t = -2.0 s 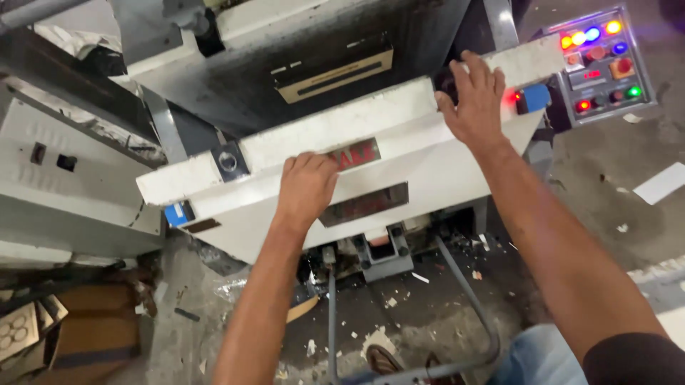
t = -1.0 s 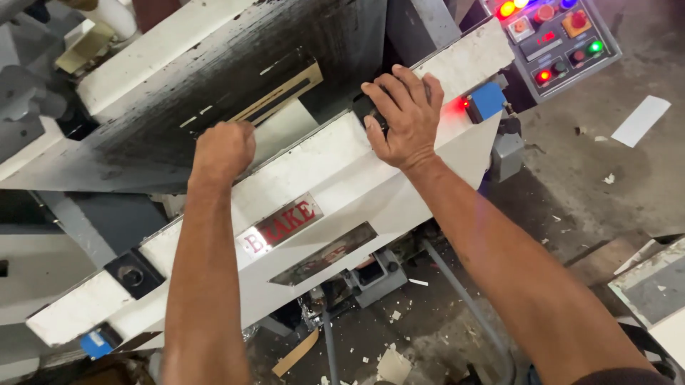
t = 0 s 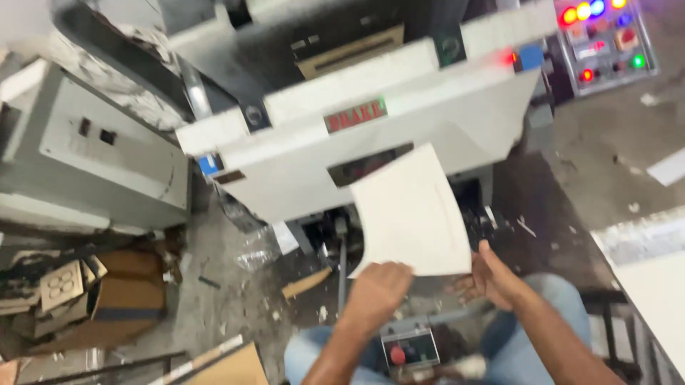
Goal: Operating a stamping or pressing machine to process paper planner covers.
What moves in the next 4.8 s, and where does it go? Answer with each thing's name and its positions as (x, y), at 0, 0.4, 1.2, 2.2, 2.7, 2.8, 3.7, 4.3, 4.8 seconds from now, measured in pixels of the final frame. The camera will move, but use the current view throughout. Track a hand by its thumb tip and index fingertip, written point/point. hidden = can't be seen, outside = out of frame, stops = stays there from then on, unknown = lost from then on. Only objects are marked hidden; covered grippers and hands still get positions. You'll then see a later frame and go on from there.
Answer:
single cream planner sheet: (411, 217) (492, 284) (503, 309) (437, 291) (431, 301) (424, 294) (427, 244) (402, 258) (412, 262)
left hand: (402, 289)/(408, 271) (420, 362)/(419, 353) (413, 353)/(408, 354) (399, 315)/(401, 306) (386, 337)/(390, 326) (382, 336)/(387, 324) (375, 281)/(376, 272) (379, 303)/(383, 295) (389, 302)/(391, 297)
right hand: (483, 239)/(444, 257) (505, 307)/(498, 303) (525, 348)/(516, 338) (479, 336)/(473, 317) (471, 326)/(462, 312) (464, 323)/(457, 310) (441, 263)/(437, 253) (444, 301)/(452, 265) (450, 315)/(424, 290)

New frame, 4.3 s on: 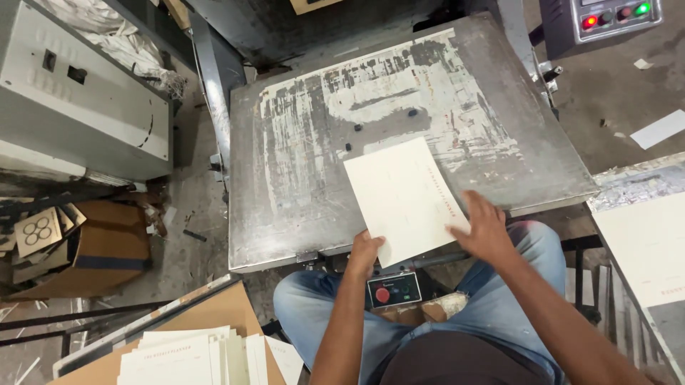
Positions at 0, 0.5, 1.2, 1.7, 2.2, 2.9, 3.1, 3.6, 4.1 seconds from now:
single cream planner sheet: (405, 200) (415, 205) (416, 177) (411, 176) (411, 179) (390, 160) stops
left hand: (383, 237)/(387, 230) (392, 237)/(395, 234) (394, 265)/(402, 267) (429, 320)/(427, 318) (427, 325)/(424, 326) (401, 300)/(399, 305) (392, 294)/(396, 294) (406, 291)/(408, 290) (419, 281)/(415, 283)
right hand: (451, 229)/(462, 194) (456, 242)/(432, 218) (448, 213)/(428, 195) (442, 212)/(423, 194) (431, 225)/(424, 194) (524, 281)/(533, 259) (589, 308)/(604, 296) outside outside

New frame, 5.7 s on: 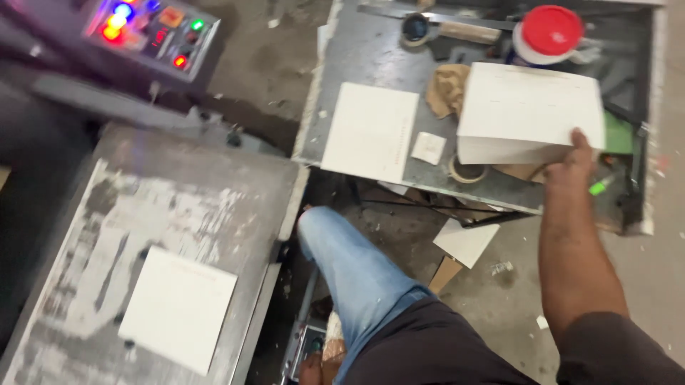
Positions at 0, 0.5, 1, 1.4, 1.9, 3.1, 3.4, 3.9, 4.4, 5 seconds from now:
thick stack of planner sheets: (531, 112) (455, 160) (319, 245) outside (168, 301) (184, 290) (186, 287) (192, 272) (199, 273) (190, 273)
left hand: (320, 346)/(320, 345) (327, 349)/(329, 349) (237, 342)/(157, 303) (184, 345)/(85, 304) (212, 320)/(161, 313) (206, 334)/(157, 322) (203, 332)/(162, 322) (202, 323)/(165, 306) (213, 326)/(176, 307) (204, 328)/(176, 307)

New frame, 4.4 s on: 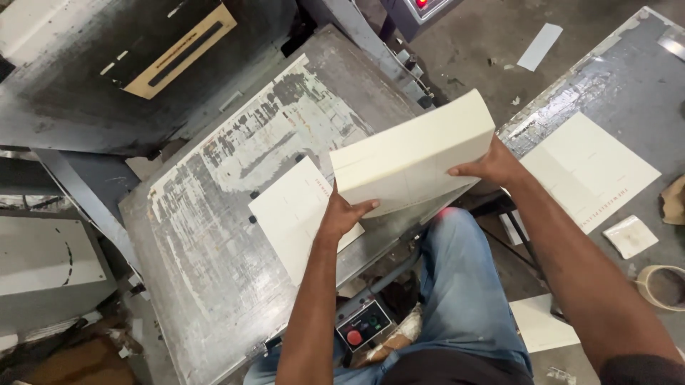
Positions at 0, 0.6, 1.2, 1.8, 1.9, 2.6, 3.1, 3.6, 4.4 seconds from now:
thick stack of planner sheets: (413, 154) (408, 149) (458, 198) (585, 228) (593, 216) (580, 185) (585, 177) (593, 172) (606, 147)
left hand: (379, 204)/(355, 171) (380, 199)/(359, 171) (421, 222)/(416, 216) (542, 255)/(540, 245) (547, 246)/(542, 239) (548, 213)/(540, 204) (551, 212)/(541, 200) (515, 221)/(512, 218) (420, 289)/(421, 290)
right hand: (451, 171)/(453, 128) (437, 148)/(458, 112) (494, 171)/(493, 152) (616, 206)/(640, 181) (627, 197)/(651, 183) (610, 164)/(643, 126) (610, 164)/(652, 120) (587, 186)/(609, 154) (605, 146)/(634, 111)

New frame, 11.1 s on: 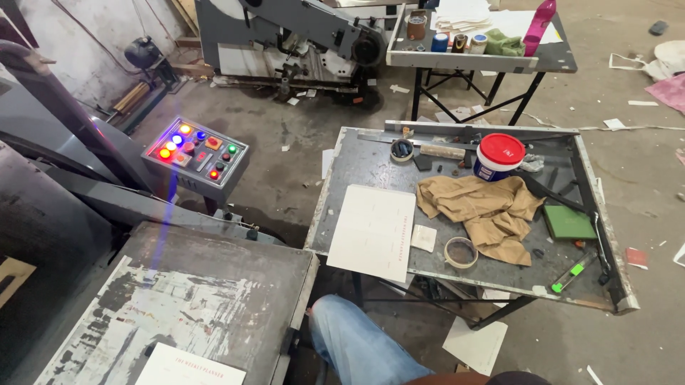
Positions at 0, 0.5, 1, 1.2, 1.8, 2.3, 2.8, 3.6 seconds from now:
single cream planner sheet: (187, 370) (187, 370) (187, 370) (187, 370) (191, 384) (200, 373) (209, 369) hidden

